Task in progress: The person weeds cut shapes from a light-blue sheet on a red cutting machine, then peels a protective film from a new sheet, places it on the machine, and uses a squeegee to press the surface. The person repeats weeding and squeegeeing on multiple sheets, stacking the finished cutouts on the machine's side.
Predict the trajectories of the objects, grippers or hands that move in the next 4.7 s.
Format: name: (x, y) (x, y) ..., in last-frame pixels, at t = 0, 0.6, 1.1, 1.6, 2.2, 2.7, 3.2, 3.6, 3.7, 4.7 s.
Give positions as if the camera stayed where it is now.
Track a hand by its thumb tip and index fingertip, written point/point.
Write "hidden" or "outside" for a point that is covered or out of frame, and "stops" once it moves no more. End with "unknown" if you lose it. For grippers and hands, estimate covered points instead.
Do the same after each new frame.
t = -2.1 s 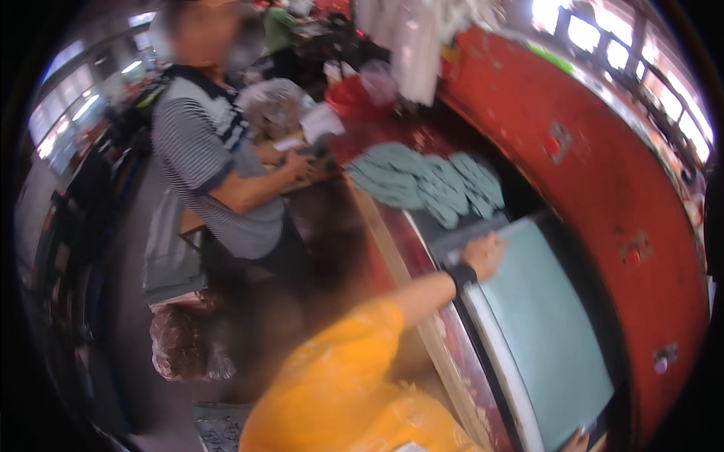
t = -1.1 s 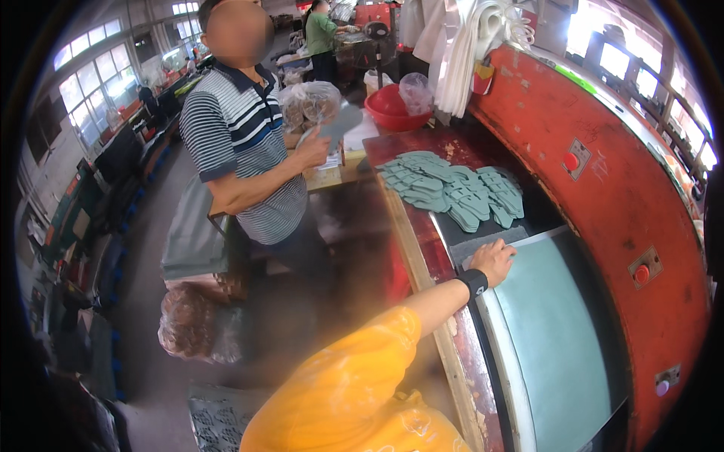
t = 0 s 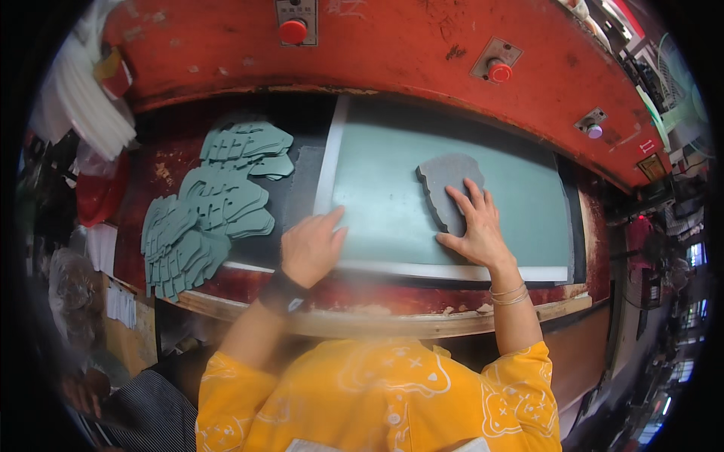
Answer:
grey metal cutting die: (450, 192) (402, 178) (394, 173) (379, 213) (379, 213) (379, 213) (379, 213) (375, 249) (378, 253) (463, 281)
large light-blue sheet: (447, 198) (450, 199) (453, 202) (453, 243) stops
red sliding press table with wooden edge: (390, 303) (390, 303) (390, 303) (400, 307) (387, 290) (385, 290) (418, 315) (415, 392) (415, 392) (434, 382)
left hand: (342, 233)/(339, 211) (347, 257)/(337, 219) (351, 256)/(339, 218) (379, 319)/(383, 306) (378, 296)/(369, 299) (385, 288)/(375, 292) (385, 310)/(371, 315) (370, 320)/(326, 278) (378, 330)/(330, 286) (423, 370)/(425, 352)
right hand: (445, 235)/(452, 191) (392, 228)/(395, 190) (366, 219)/(372, 182) (535, 178)/(558, 167) (613, 214)/(617, 210) (461, 308)/(464, 289) (451, 291)/(449, 267) (359, 317)/(370, 270) (366, 324)/(376, 277) (521, 258)/(539, 231)

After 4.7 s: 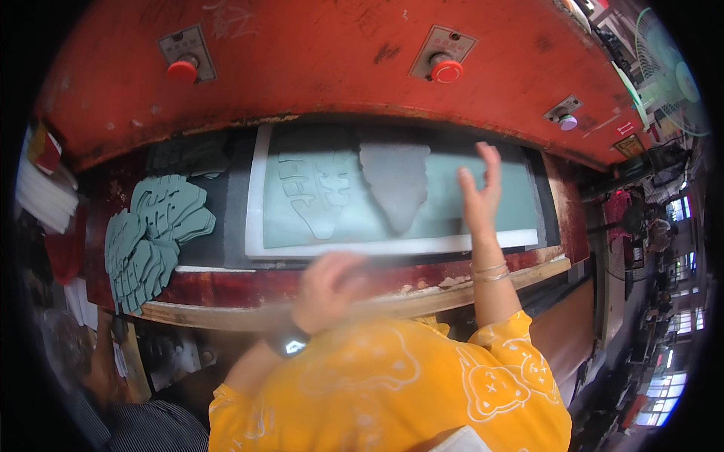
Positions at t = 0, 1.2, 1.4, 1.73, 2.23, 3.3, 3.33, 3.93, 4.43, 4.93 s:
grey metal cutting die: (395, 181) hidden hidden (406, 265) (422, 299) (489, 327) (489, 327) hidden hidden (494, 351)
red sliding press table with wooden edge: (368, 288) (448, 281) (441, 285) (443, 330) (440, 395) (434, 401) (433, 400) (371, 383) (358, 394) (447, 440)
left hand: (357, 276)/(358, 254) (356, 287)/(341, 291) (355, 292)/(341, 297) (363, 331)/(356, 329) (392, 350)/(362, 314) (435, 404)/(441, 394) (435, 403)/(442, 393) (451, 372)/(443, 366) (451, 370)/(437, 365) (481, 417)/(471, 404)
right hand: (461, 170)/(480, 146) (420, 302)/(422, 282) (416, 306)/(418, 286) (406, 292)/(422, 248) (401, 342)/(413, 310) (605, 264)/(625, 256) (612, 258)/(632, 253) (484, 366)/(485, 350) (484, 374)/(485, 356) (477, 373)/(498, 344)

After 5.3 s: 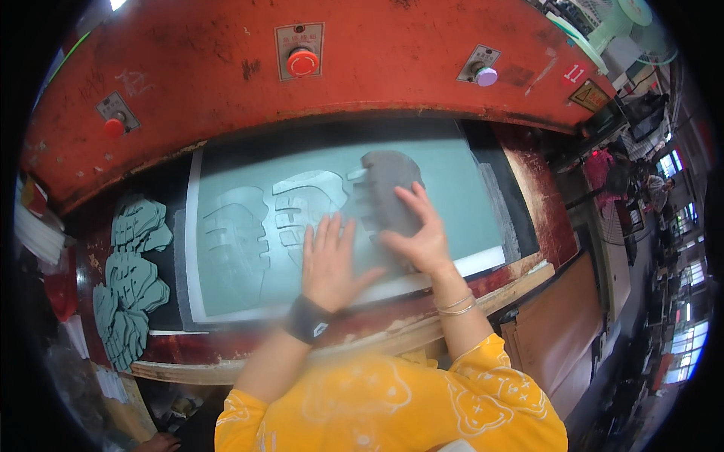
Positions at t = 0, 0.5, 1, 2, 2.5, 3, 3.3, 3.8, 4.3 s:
grey metal cutting die: (394, 192) (448, 180) (453, 200) hidden hidden (457, 263) (465, 286) (520, 280) (521, 272)
large light-blue sheet: (342, 215) (342, 215) (342, 215) (342, 215) (342, 215) (342, 215) (342, 215) (342, 215) (335, 263)
red sliding press table with wooden edge: (362, 322) (362, 322) (373, 317) (379, 293) (391, 302) (420, 371) stops
left hand: (378, 269)/(346, 220) (374, 265)/(346, 218) (360, 324)/(359, 299) (351, 321)/(338, 324) (353, 330)/(339, 332) (417, 331)/(412, 301) (456, 329)/(444, 296) (449, 340)/(449, 315) (248, 383)/(227, 376)
right hand: (388, 233)/(404, 186) (439, 215)/(449, 178) (478, 190)/(496, 167) (418, 305)/(419, 297) (422, 321)/(422, 309) (432, 303)/(454, 267) (449, 323)/(467, 288) (530, 293)/(523, 268) (504, 305)/(510, 286)

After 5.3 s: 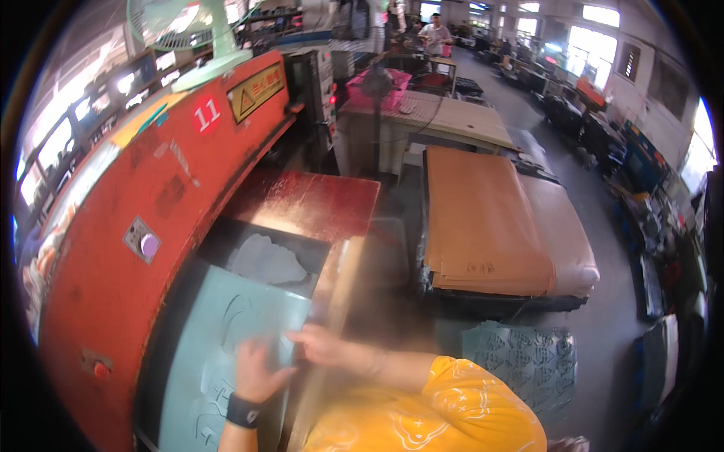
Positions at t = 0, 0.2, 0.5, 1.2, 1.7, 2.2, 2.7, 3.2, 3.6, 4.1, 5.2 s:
large light-blue sheet: (226, 367) (227, 361) (226, 372) (231, 367) (201, 363) (199, 365) (189, 367) (199, 371) (197, 368) (177, 358) (188, 351)
bunch of light-blue cutouts: (255, 322) (251, 321) (209, 329) (199, 323) (207, 352) (245, 364) (223, 349) (109, 351) (206, 390) (197, 361) (178, 365)
left hand: (280, 373)/(261, 341) (271, 341)/(263, 331) (178, 335)/(196, 324) (177, 325)/(181, 316) (201, 366)/(198, 345) (207, 362)/(212, 353) (189, 352)/(194, 341) (83, 355)/(82, 337) (220, 421)/(210, 404) (218, 405)/(201, 387) (138, 386)/(138, 372)
right hand: (286, 331)/(277, 334) (289, 332)/(286, 341) (295, 310)/(300, 290) (257, 331)/(253, 325) (267, 338)/(266, 332) (255, 367)/(254, 363) (200, 357)/(206, 345) (215, 343)/(222, 345) (222, 320)/(227, 320) (188, 326)/(188, 317) (172, 379)/(153, 366)

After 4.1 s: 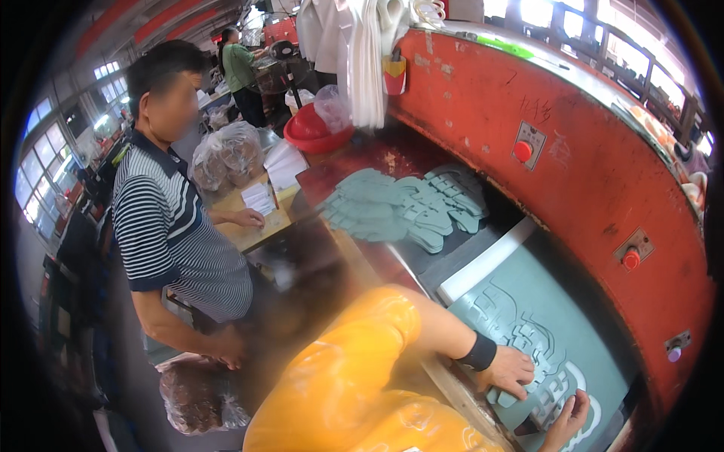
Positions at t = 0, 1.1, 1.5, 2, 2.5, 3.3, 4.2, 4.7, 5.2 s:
large light-blue sheet: (541, 333) (541, 346) (541, 346) (541, 346) (541, 346) (543, 345) (561, 313) (566, 299) (566, 307)
bunch of light-blue cutouts: (529, 353) (549, 317) (560, 312) (554, 327) (538, 319) (539, 186) (524, 275) (519, 278) (540, 244)
left hand: (492, 401)/(518, 397) (541, 304)/(553, 306) (557, 290)/(563, 299) (558, 317)/(563, 321) (539, 298)/(542, 300) (541, 168)/(546, 158) (506, 310)/(527, 315) (507, 317)/(537, 327) (530, 237)/(533, 244)
right hand: (572, 397)/(577, 392) (535, 353)/(556, 340) (537, 332)/(556, 331) (553, 332)/(554, 344) (539, 317)/(542, 316) (535, 320)/(533, 324) (573, 325)/(565, 334) (580, 320)/(570, 332) (572, 319)/(565, 328)

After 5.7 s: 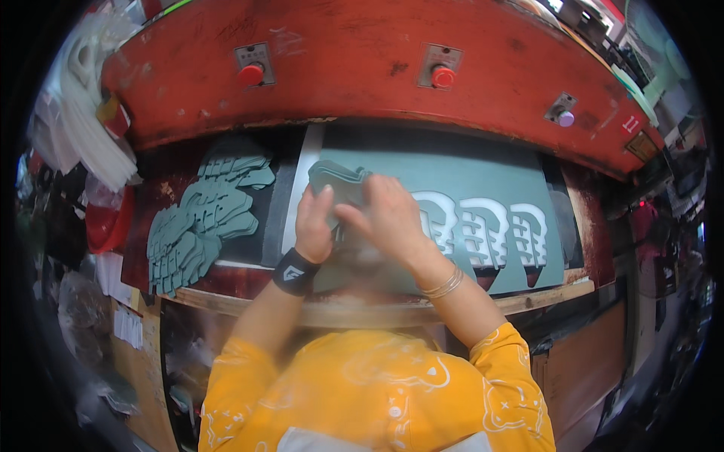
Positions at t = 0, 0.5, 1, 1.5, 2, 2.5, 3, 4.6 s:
grey metal cutting die: (584, 265) (584, 265) (584, 265) (584, 265) (584, 265) (584, 265) (584, 265) (469, 207)
large light-blue sheet: (436, 215) (432, 212) (424, 214) (419, 209) (429, 209) (475, 233) (469, 243) (462, 229)
bunch of light-blue cutouts: (342, 198) (279, 146) (147, 111) (118, 178) (195, 192) hidden hidden hidden
left hand: (329, 189)/(338, 173) (239, 121)/(256, 112) (111, 95)/(132, 89) (101, 142)/(107, 146) (269, 262)/(257, 237) (269, 271)/(268, 248) (284, 251)/(272, 228) (317, 243)/(312, 218)
right hand: (347, 206)/(369, 195) (373, 231)/(381, 237) (373, 231)/(382, 236) (373, 232)/(384, 237) (540, 248)/(544, 239) (570, 271)/(568, 274) (550, 255)/(555, 246) (427, 235)/(435, 203)

